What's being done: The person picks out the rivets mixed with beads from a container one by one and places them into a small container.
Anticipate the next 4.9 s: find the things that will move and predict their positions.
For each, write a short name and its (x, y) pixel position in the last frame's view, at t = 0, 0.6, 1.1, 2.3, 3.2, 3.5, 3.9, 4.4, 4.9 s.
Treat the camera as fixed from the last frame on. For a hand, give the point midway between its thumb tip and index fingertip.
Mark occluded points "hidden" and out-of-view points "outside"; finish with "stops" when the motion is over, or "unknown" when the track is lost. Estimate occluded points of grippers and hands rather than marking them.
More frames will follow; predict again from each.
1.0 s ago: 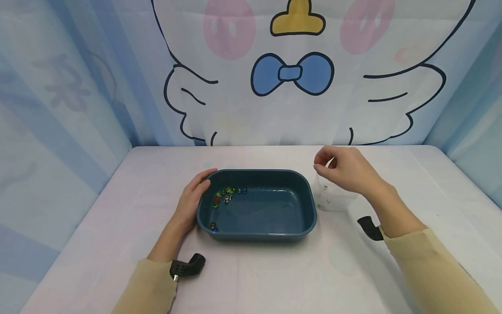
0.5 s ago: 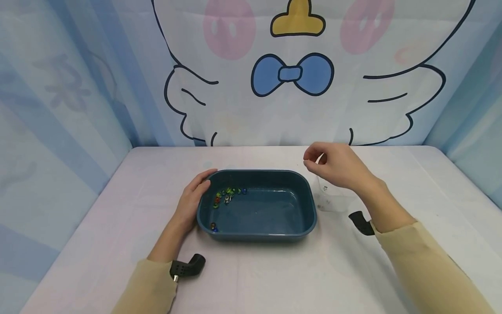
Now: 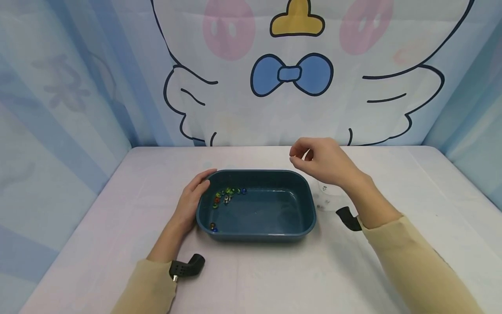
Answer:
right hand: (294, 159) (280, 154) (267, 156) (243, 168) (231, 182) (230, 185) (230, 189) (231, 195) (230, 199)

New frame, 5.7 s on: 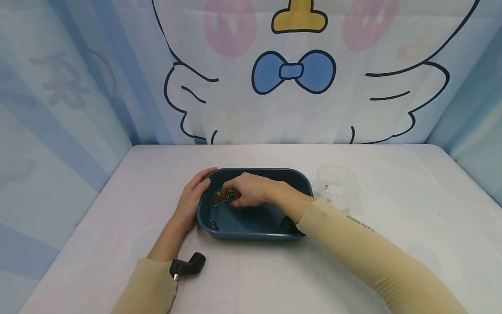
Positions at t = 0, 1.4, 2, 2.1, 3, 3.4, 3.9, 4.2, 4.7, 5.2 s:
small silver rivet: hidden (237, 196) hidden hidden (237, 194) (235, 190) (231, 185) (229, 182) (228, 176) (245, 166)
right hand: (229, 201) (241, 200) (245, 205) (245, 205) (241, 196) (239, 190) (234, 185) (232, 182) (232, 177) (247, 166)

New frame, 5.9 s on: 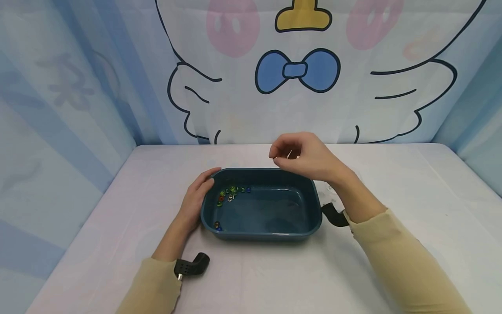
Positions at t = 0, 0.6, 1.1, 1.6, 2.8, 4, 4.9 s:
small silver rivet: (273, 160) (302, 159) (325, 160) (333, 170) hidden hidden hidden
right hand: (275, 161) (303, 159) (326, 160) (333, 169) (326, 166) (284, 154) (254, 160)

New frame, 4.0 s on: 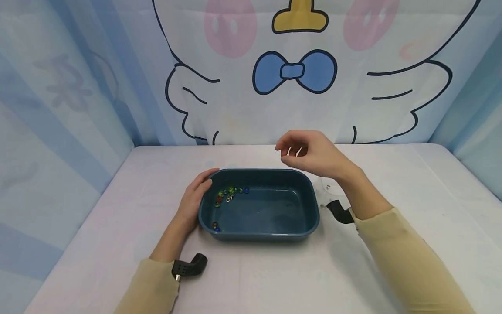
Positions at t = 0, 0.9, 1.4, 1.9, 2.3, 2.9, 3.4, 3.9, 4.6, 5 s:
right hand: (282, 155) (252, 161) (242, 169) (237, 178) (236, 181) (236, 190) (237, 194) (236, 197) stops

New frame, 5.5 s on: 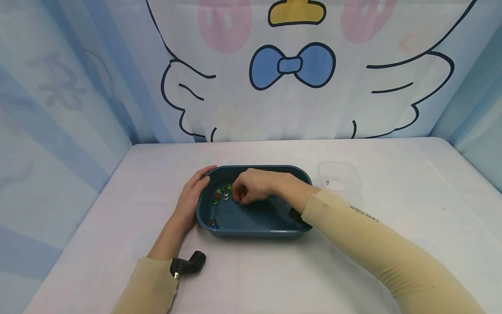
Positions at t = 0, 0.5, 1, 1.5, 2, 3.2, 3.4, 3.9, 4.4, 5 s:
small silver rivet: (238, 201) (241, 202) hidden hidden hidden (239, 178) (242, 171) (258, 164) (276, 154) (296, 152)
right hand: (241, 202) (244, 202) (246, 203) (247, 204) (246, 203) (242, 179) (245, 173) (261, 166) (278, 157) (298, 155)

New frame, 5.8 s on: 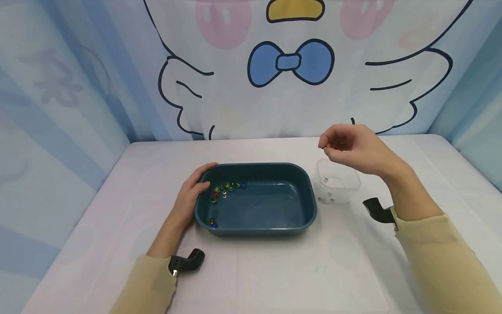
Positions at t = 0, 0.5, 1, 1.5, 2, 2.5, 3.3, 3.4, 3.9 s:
small silver rivet: (324, 149) (333, 159) (332, 168) hidden hidden hidden hidden hidden hidden
right hand: (324, 151) (332, 161) (334, 167) (334, 163) (328, 160) (314, 150) (269, 143) (266, 145) (249, 152)

